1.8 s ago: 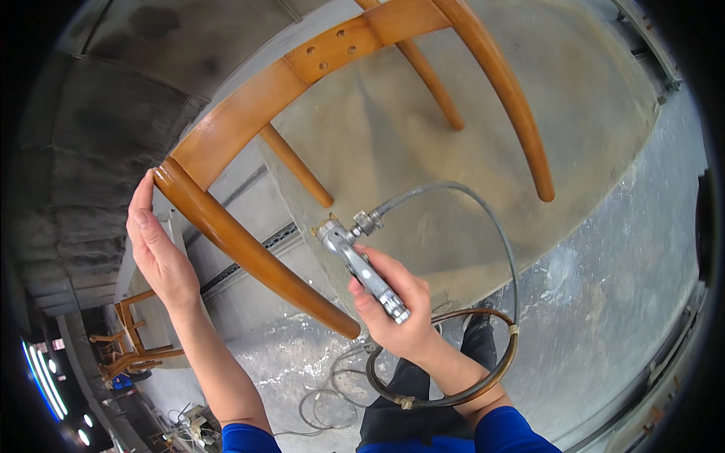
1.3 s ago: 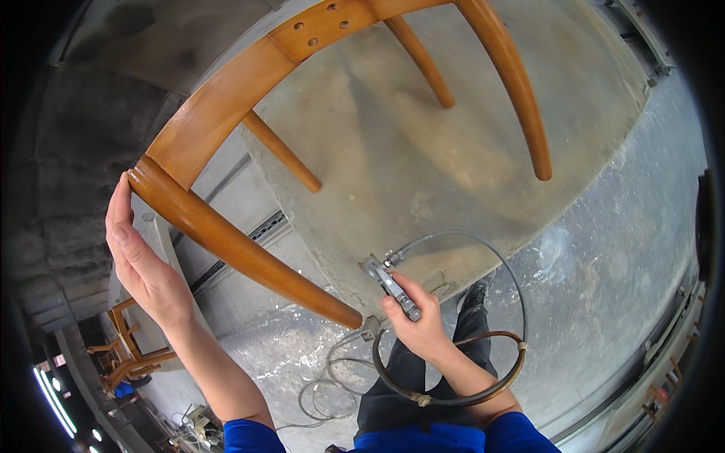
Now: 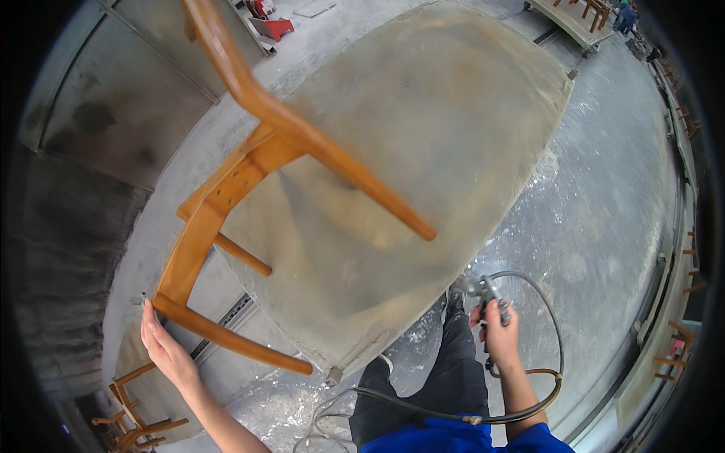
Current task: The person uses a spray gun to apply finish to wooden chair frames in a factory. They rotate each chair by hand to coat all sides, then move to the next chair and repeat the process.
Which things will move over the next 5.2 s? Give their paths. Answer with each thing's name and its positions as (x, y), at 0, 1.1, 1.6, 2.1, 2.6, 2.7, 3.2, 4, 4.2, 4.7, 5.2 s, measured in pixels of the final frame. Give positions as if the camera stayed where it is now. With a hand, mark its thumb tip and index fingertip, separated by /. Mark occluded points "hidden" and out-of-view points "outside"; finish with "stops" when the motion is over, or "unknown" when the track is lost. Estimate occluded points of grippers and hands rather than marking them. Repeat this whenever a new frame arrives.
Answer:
wooden chair frame: (236, 183) (247, 182) (212, 195) (256, 173) (273, 248) (268, 246) (305, 153) (314, 151) (328, 146) (300, 128) (296, 109)
metal spray gun: (488, 297) (610, 302) outside hidden (630, 386) (633, 354) (637, 304) (629, 332) (665, 344) hidden hidden
looped spray hose: (558, 377) hidden hidden hidden hidden hidden (677, 349) hidden hidden hidden hidden
left hand: (150, 322)/(148, 304) (174, 334)/(177, 317) (162, 310)/(181, 295) (204, 238)/(248, 250) (270, 330)/(291, 325) (285, 322)/(304, 312) (310, 198)/(313, 209) (277, 228)/(280, 243) (301, 232)/(305, 239) (266, 167)/(288, 185) (241, 149)/(229, 160)
right hand: (487, 300)/(478, 302) (649, 310)/(587, 276) unknown

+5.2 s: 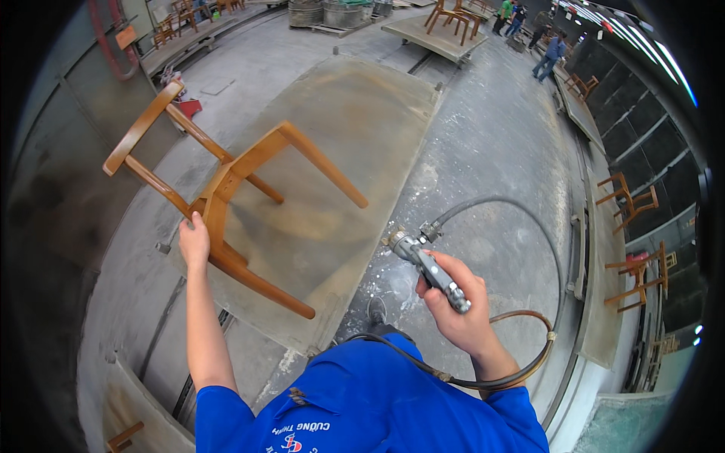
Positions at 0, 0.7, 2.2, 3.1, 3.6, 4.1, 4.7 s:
wooden chair frame: (221, 187) (236, 173) (239, 158) (239, 159) (241, 159) (249, 159) (255, 155)
metal spray gun: (426, 263) (489, 132) (412, 178) (399, 206) (371, 223) (310, 232) (338, 225)
looped spray hose: (551, 335) (532, 153) (487, 171) (450, 228) (420, 231) (389, 230) (404, 240)
left hand: (197, 212)/(187, 221) (210, 228)/(198, 241) (191, 235)/(187, 235) (194, 234)/(185, 222) (197, 232)/(188, 219) (211, 235)/(198, 221) (220, 229)/(205, 216)
right hand: (418, 296)/(426, 259) (523, 131)/(482, 150) (438, 179)/(408, 183) (415, 215)/(395, 207) (390, 227)/(370, 224) (314, 240)/(310, 233) (338, 229)/(335, 227)

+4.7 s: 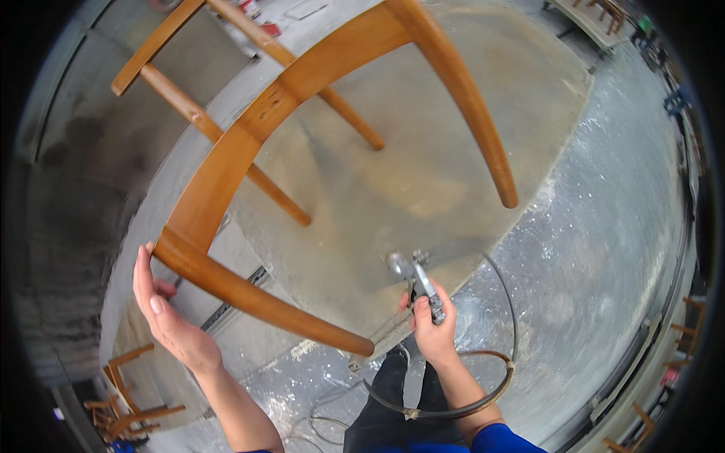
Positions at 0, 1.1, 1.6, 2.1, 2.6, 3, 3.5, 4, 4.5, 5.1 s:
wooden chair frame: (268, 111) (262, 129) (302, 106) (325, 90) (399, 133) (337, 78) (372, 64) stops
metal spray gun: (417, 281) (551, 110) (604, 6) hidden hidden hidden (692, 289) hidden hidden hidden
looped spray hose: (511, 365) (624, 155) hidden hidden hidden hidden hidden hidden hidden hidden
left hand: (152, 295)/(140, 250) (172, 269)/(160, 262) (242, 293)/(217, 281) (296, 255)/(322, 255) (442, 269)/(443, 284) (301, 184)/(325, 203) (455, 139)/(467, 162) (423, 293)/(432, 299) (391, 323)/(414, 340) (502, 189)/(516, 223)
right hand: (413, 294)/(411, 276) (565, 105)/(546, 124) unknown

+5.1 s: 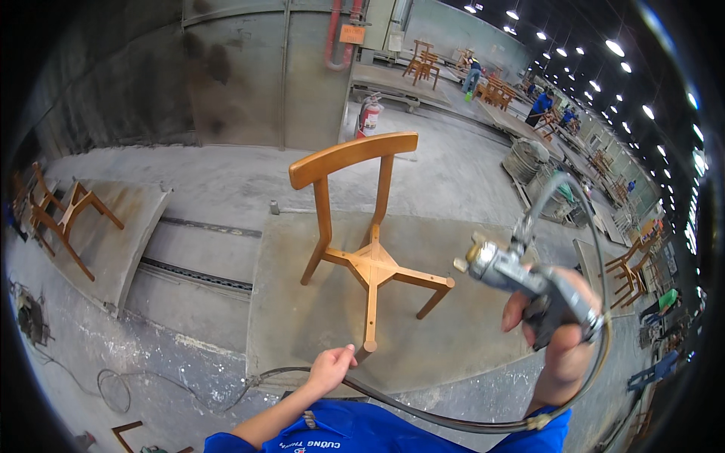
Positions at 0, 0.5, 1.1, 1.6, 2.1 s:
wooden chair frame: (373, 265) (373, 265) (373, 265) (370, 266) (353, 272)
metal spray gun: (532, 287) (396, 44) (488, 64) (578, 229) (531, 286)
looped spray hose: (537, 421) (645, 317) (630, 315) (577, 361) (576, 325)
left hand: (351, 347)/(352, 365) (383, 328)/(381, 354) (381, 344)/(381, 367) (380, 319)/(363, 327) (344, 322)/(334, 329)
right hand: (572, 340)/(523, 266) (380, 18)/(416, 73) (479, 42)/(493, 80) (589, 228)/(565, 232) (539, 301)/(528, 283)

